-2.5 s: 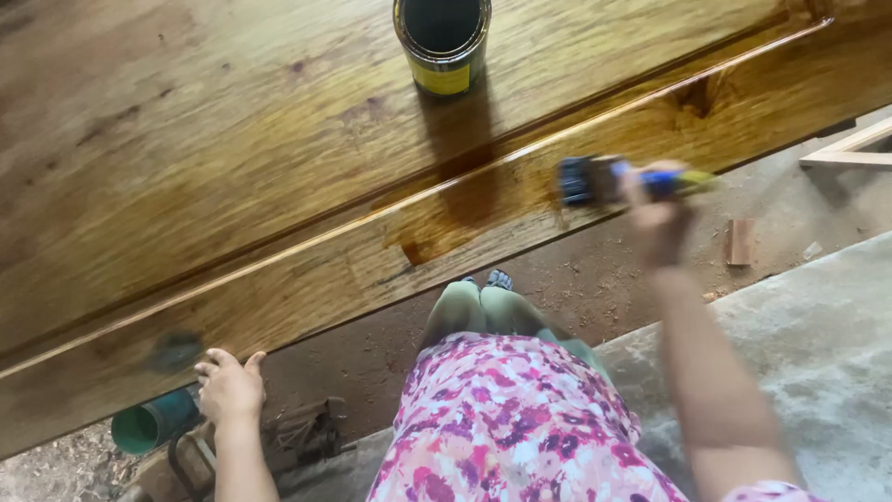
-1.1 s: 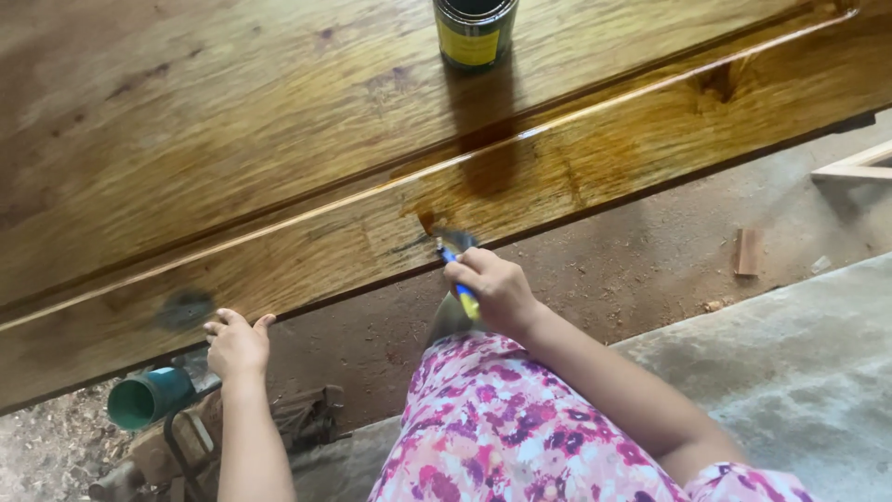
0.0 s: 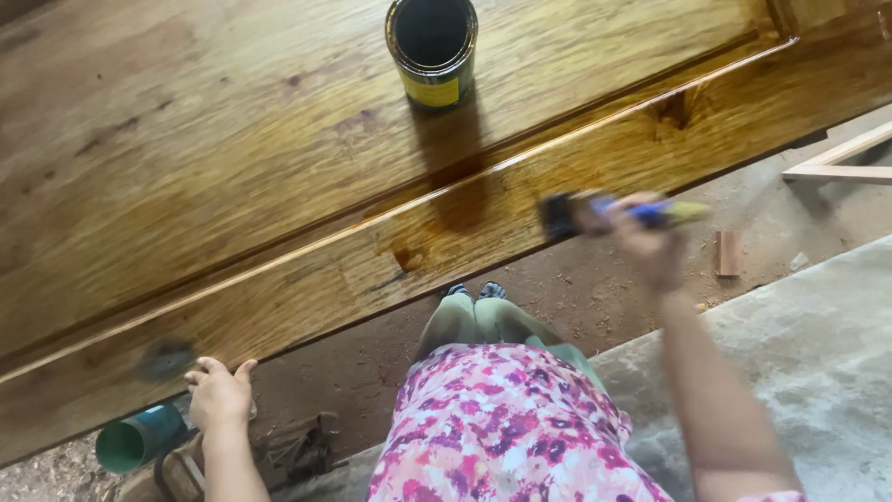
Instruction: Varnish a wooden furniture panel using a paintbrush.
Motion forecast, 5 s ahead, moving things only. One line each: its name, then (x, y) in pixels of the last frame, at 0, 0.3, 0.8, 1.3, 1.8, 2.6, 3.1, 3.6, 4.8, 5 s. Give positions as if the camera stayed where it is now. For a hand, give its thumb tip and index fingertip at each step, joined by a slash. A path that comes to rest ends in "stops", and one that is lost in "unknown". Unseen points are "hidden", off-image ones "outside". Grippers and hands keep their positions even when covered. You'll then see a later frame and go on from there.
paintbrush with blue and yellow handle: (620, 212) (771, 173) (592, 212) (805, 97) (782, 110) (836, 124) (568, 193) (679, 143) (333, 226) (266, 258)
left hand: (252, 360)/(194, 356) (252, 359)/(195, 355) (251, 360)/(196, 356) (250, 359)/(214, 359) (269, 354)/(231, 344) (269, 355)/(237, 348) (272, 354)/(243, 354) (268, 351)/(253, 355) (278, 352)/(250, 319) (282, 352)/(254, 316)
right hand: (655, 206)/(639, 209) (762, 170)/(758, 175) (589, 209)/(589, 216) (803, 88)/(810, 79) (782, 107)/(788, 102) (849, 118)/(852, 122) (562, 180)/(570, 190) (675, 140)/(675, 144) (334, 241)/(320, 235) (270, 268)/(260, 259)

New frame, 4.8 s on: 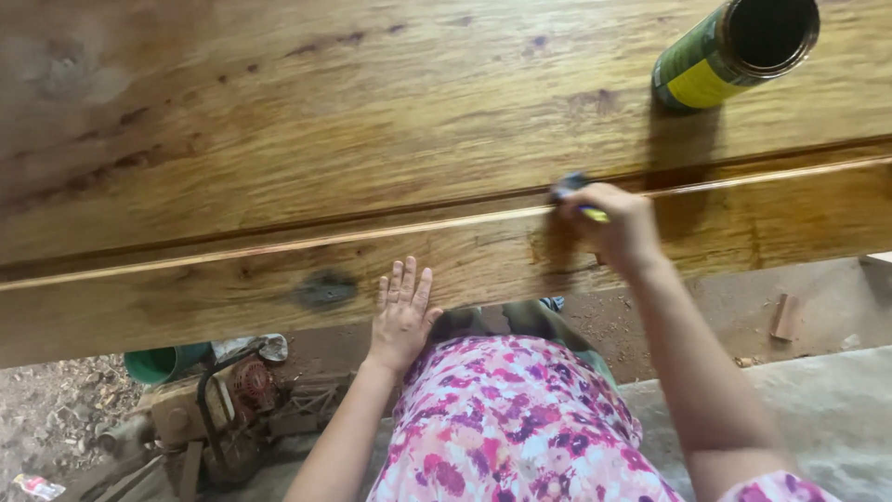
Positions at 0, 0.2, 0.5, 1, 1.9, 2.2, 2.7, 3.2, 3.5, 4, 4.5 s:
paintbrush with blue and yellow handle: (577, 199) (503, 214) (713, 164) (585, 142) (636, 151) (830, 131) (750, 149) (756, 171) (759, 186) (847, 7) (783, 3)
left hand: (441, 310)/(426, 270) (443, 311)/(426, 268) (432, 310)/(413, 265) (435, 294)/(402, 255) (432, 290)/(402, 254) (433, 289)/(401, 254) (432, 287)/(398, 254) (424, 282)/(388, 254) (417, 278)/(379, 256) (445, 265)/(398, 256) (362, 296)/(359, 306)
right hand: (566, 214)/(563, 204) (498, 225)/(500, 214) (705, 173)/(708, 163) (576, 158)/(574, 146) (626, 154)/(633, 139) (826, 131)/(836, 120) (746, 154)/(760, 139) unknown

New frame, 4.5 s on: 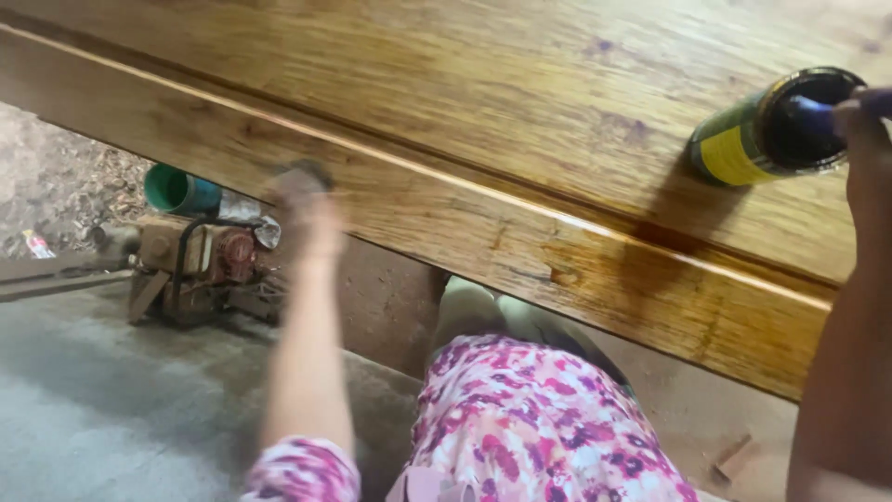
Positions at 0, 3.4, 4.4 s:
paintbrush with blue and yellow handle: (850, 110) hidden (601, 262)
left hand: (318, 188)/(317, 200) (211, 127)/(187, 93) (180, 118)/(137, 116)

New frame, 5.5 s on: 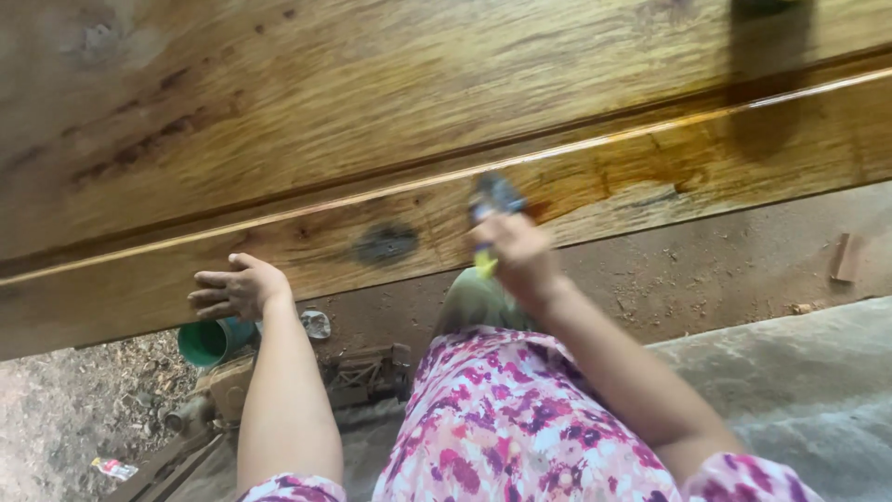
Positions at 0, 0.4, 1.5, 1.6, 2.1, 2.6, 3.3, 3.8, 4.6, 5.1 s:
paintbrush with blue and yellow handle: (491, 223) (687, 205) (883, 221) (823, 217) (650, 250) (685, 247) (844, 148) (677, 167) (830, 149) (579, 193)
left hand: (231, 257)/(191, 279) (231, 256)/(192, 277) (227, 256)/(189, 278) (228, 255)/(190, 277) (228, 257)/(190, 278) (229, 257)/(190, 278) (228, 257)/(191, 278) (230, 259)/(193, 279) (226, 260)/(186, 278) (417, 269)/(395, 229)
right hand: (484, 227)/(485, 228) (694, 204)/(705, 207) (876, 218)/(881, 216) (821, 207)/(815, 211) (649, 246)/(659, 253) (690, 236)/(710, 239) outside/(874, 148) (671, 163)/(677, 171) (810, 154)/(819, 146) (569, 189)/(579, 189)

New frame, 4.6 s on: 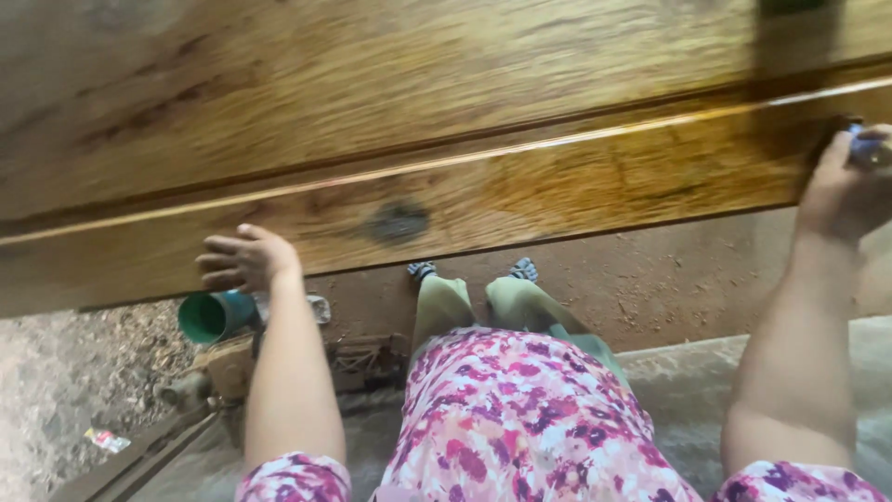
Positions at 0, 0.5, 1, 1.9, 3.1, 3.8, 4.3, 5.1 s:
paintbrush with blue and yellow handle: (861, 145) (603, 175) (582, 173) (595, 179) (416, 275) (609, 241) (791, 220) outside
left hand: (241, 226)/(200, 243) (431, 247)/(412, 204) (205, 242)/(171, 213) (43, 302)/outside (236, 220)/(198, 195) (235, 199)/(205, 184) (522, 69)/(488, 2) outside
right hand: (839, 150)/(850, 142) (593, 171)/(604, 171) (568, 163)/(579, 164) (579, 184)/(585, 185) (410, 272)/(416, 272) (613, 232)/(623, 232) (784, 211)/(798, 215) outside

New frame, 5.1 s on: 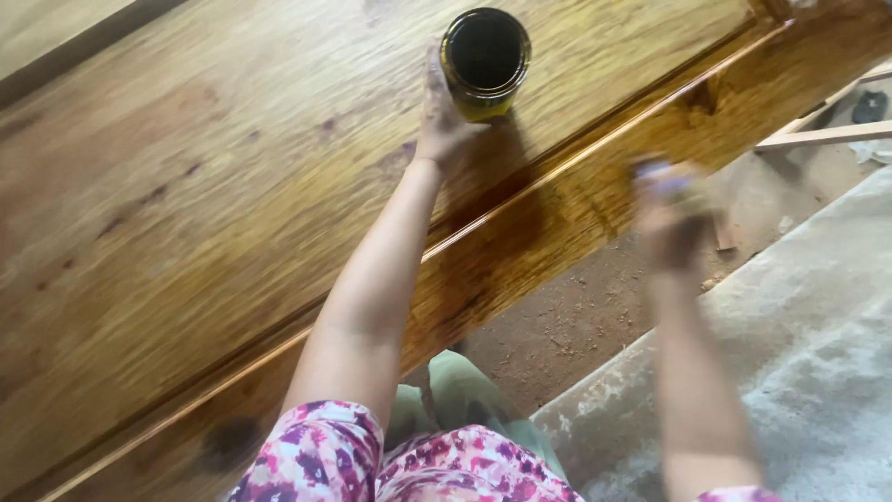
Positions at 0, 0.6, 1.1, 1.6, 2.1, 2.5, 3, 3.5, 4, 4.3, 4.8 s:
paintbrush with blue and yellow handle: (669, 185) (610, 212) (479, 226) (331, 311) (265, 321) (346, 298) (293, 326) (304, 342) (310, 277) (290, 254) (373, 223)
open varnish can with yellow-green label: (484, 64) (469, 76) (316, 176) (128, 302) (38, 350) stops
left hand: (507, 118)/(431, 41) (488, 116)/(425, 57) (341, 208)/(267, 163) (174, 326)/(63, 306) (83, 392)/outside (8, 484)/outside outside outside outside outside outside
right hand: (665, 173)/(668, 178) (599, 201)/(602, 208) (478, 220)/(477, 213) (329, 318)/(309, 313) (276, 300)/(263, 313) (338, 298)/(335, 304) (302, 319)/(298, 325) (302, 331)/(290, 341) (306, 284)/(303, 270) (285, 263)/(283, 248) (366, 233)/(366, 214)

